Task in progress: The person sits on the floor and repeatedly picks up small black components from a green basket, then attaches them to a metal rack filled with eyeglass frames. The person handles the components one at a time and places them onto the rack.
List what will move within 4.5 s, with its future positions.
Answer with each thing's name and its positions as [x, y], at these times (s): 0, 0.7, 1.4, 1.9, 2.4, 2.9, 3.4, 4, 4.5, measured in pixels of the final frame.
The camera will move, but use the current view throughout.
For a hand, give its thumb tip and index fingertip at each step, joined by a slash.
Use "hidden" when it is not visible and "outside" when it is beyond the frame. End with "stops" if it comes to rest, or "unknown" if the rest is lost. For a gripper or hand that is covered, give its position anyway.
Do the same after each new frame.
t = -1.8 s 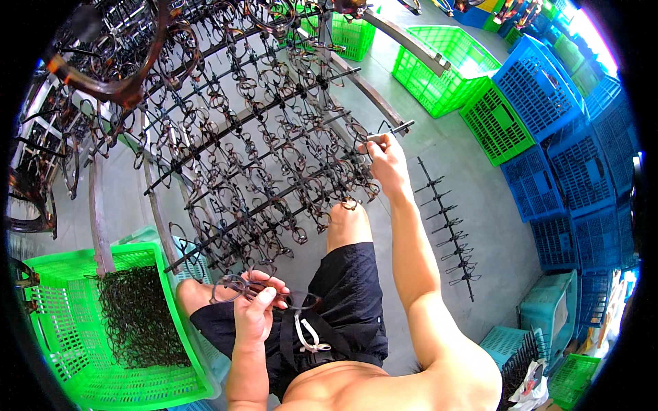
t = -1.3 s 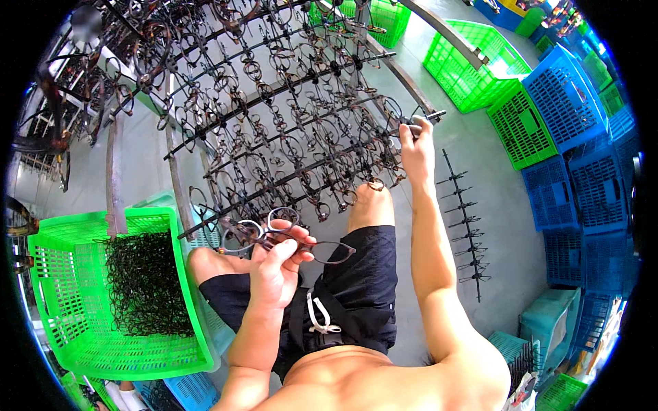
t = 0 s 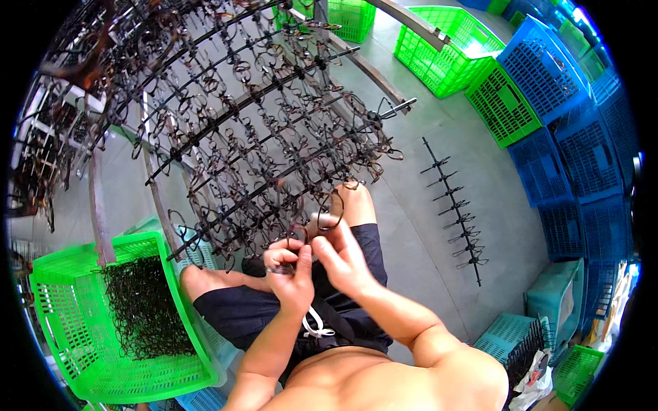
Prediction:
bunch of tortoiseshell eyeglass frames: [293, 252] [282, 275] [270, 276] [218, 294] [214, 295] [208, 306] [192, 307] [193, 296] [190, 275]
tortoiseshell eyeglass frame: [327, 214] [384, 109] [383, 107] [375, 111] [366, 111] hidden hidden hidden hidden
tortoiseshell eyeglass frame: hidden hidden hidden hidden hidden [217, 267] [214, 253] [217, 262] [212, 251]
left hand: [304, 249]/[291, 257] [279, 275]/[279, 268] [263, 279]/[264, 271] [223, 285]/[223, 277] [218, 282]/[216, 275] [209, 291]/[211, 286] [196, 304]/[192, 293] [198, 300]/[200, 294] [189, 281]/[192, 273]
right hand: [317, 237]/[321, 212] [397, 107]/[393, 107] [394, 104]/[393, 107] [398, 99]/[397, 110] [411, 147]/[416, 146] [215, 250]/[208, 247] [198, 231]/[202, 239] [206, 247]/[208, 246] [201, 233]/[204, 244]

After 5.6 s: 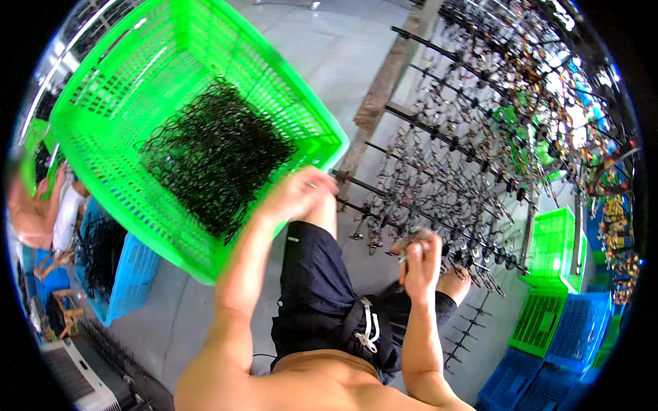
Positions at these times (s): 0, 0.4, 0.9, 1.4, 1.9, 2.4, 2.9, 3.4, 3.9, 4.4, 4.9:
bunch of tortoiseshell eyeglass frames: hidden hidden [239, 162] [291, 185] [343, 231] [359, 258] [385, 255] [377, 254] [374, 268] [382, 264] [391, 255]
tortoiseshell eyeglass frame: hidden hidden hidden hidden hidden [426, 252] [454, 245] [445, 232] [452, 230] hidden hidden
left hand: [324, 190]/[323, 188] [259, 173]/[230, 175] [251, 168]/[244, 161] [277, 191]/[296, 196] [347, 222]/[355, 227] [370, 266]/[365, 265] [389, 273]/[396, 251] [375, 260]/[384, 253] [378, 265]/[381, 267] [387, 274]/[391, 260] [397, 263]/[403, 252]
right hand: [414, 244]/[412, 236] [439, 214]/[436, 214] [430, 212]/[428, 213] [370, 229]/[390, 210] [344, 269]/[363, 233] [429, 261]/[433, 237] [467, 240]/[467, 236] [455, 224]/[454, 224] [451, 230]/[461, 229] [473, 250]/[474, 243] [475, 228]/[476, 229]

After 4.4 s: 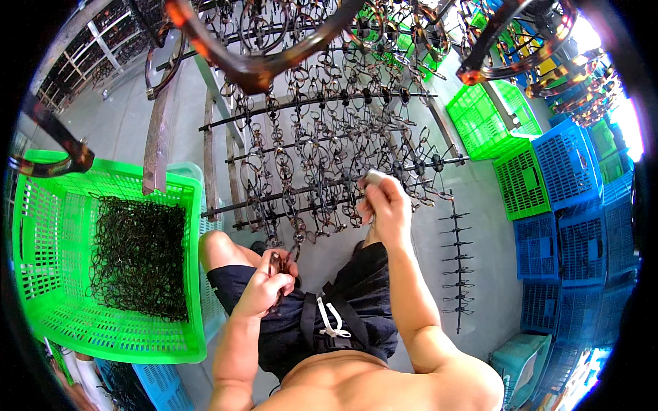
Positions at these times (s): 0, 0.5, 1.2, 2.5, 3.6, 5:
bunch of tortoiseshell eyeglass frames: [282, 267] [279, 256] [292, 265] [318, 249] hidden hidden
left hand: [291, 273]/[289, 257] [290, 259]/[291, 245] [294, 256]/[290, 253] [317, 264]/[312, 248] [190, 254]/[179, 253] [162, 247]/[167, 244]
right hand: [365, 194]/[363, 185] [362, 168]/[367, 167] [327, 255]/[323, 243] [368, 190]/[381, 170] [427, 153]/[426, 157] [415, 147]/[410, 156]

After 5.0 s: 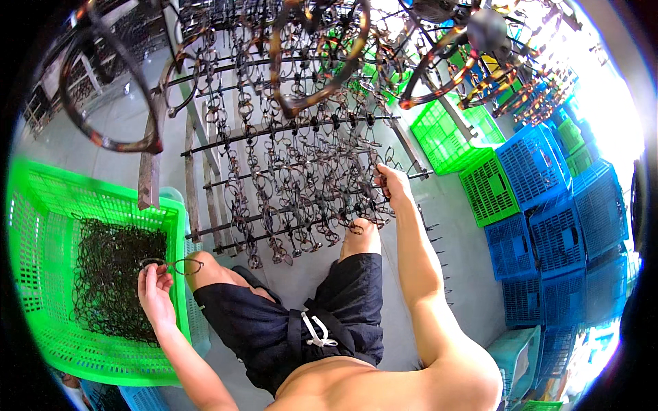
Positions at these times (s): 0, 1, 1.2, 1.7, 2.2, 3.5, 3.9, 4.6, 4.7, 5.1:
tortoiseshell eyeglass frame: [172, 266] [247, 270] [244, 273] [254, 299] [412, 176] hidden hidden hidden hidden hidden
tortoiseshell eyeglass frame: hidden hidden hidden hidden hidden [229, 292] [293, 261] [328, 255] [376, 196] [409, 163]
tortoiseshell eyeglass frame: hidden hidden hidden hidden hidden [190, 268] [245, 262] [300, 233] [278, 243] [188, 252]
left hand: [148, 268]/[153, 266] [230, 271]/[229, 262] [234, 285]/[227, 273] [228, 303]/[232, 303] [159, 323]/[147, 316] [169, 250]/[193, 259] [226, 249]/[250, 258] [299, 233]/[308, 245] [276, 235]/[284, 249] [182, 228]/[184, 227]
right hand: [380, 165]/[376, 173] [265, 273]/[257, 266] [277, 258]/[259, 258] [270, 268]/[249, 292] [419, 175]/[416, 174] [267, 280]/[251, 277] [315, 277]/[304, 248] [349, 259]/[349, 244] [390, 215]/[387, 210] [417, 164]/[413, 165]

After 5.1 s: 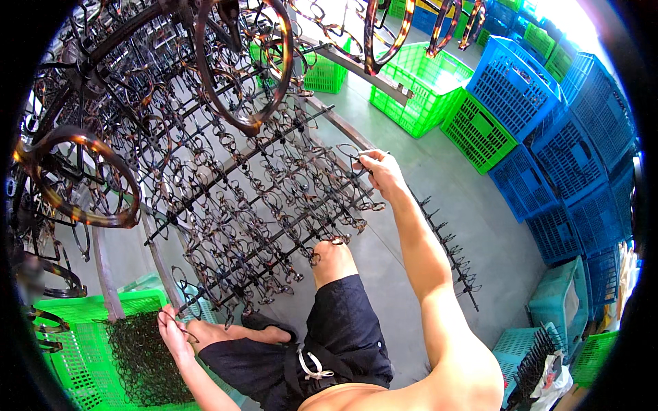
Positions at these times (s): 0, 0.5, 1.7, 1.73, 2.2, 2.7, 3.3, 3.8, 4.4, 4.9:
black clip rod loaded with eyeglass frames: [283, 231] [285, 231] [273, 238] [272, 245] [248, 178] [234, 182] [199, 178] stops
black rod with wire clips: [447, 247] [447, 247] [447, 247] [447, 247] [447, 247] [447, 247] [447, 247] [439, 245] [487, 266] [412, 267]
tortoiseshell eyeglass frame: [179, 327] [197, 316] [201, 326] [199, 332] [106, 286] [115, 269] hidden hidden hidden [302, 318]
left hand: [166, 310]/[169, 307] [188, 296]/[192, 300] [174, 321]/[169, 312] [170, 323]/[164, 314] [110, 291]/[98, 286] [118, 276]/[106, 279] [184, 277]/[176, 265] [283, 319]/[283, 313] [308, 321]/[316, 312] [280, 290]/[297, 280]
right hand: [363, 157]/[361, 159] [369, 167]/[370, 168] [392, 153]/[386, 145] [399, 151]/[392, 142] [439, 101]/[437, 89] [409, 98]/[405, 87] [451, 224]/[455, 220] [459, 271]/[471, 278] [519, 272]/[534, 268] [531, 249]/[549, 218]

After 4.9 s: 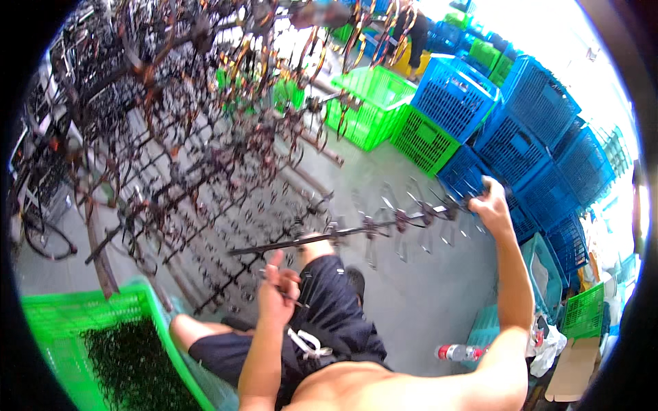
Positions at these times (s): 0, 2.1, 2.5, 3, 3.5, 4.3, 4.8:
black rod with wire clips: [375, 227] [233, 247] stops
tortoiseshell eyeglass frame: [288, 295] [233, 322] [231, 323] [228, 323] [251, 320] [204, 301] [203, 289]
left hand: [265, 268]/[279, 261] [222, 311]/[220, 306] [221, 314]/[218, 311] [220, 316]/[218, 312] [254, 333]/[245, 325] [130, 350]/[139, 375] [134, 348]/[133, 361]
right hand: [474, 204]/[485, 180] [300, 195]/[313, 170] [299, 208]/[303, 195] [297, 214]/[304, 213] [263, 298]/[250, 284] [201, 285]/[204, 284] [203, 281]/[206, 279]

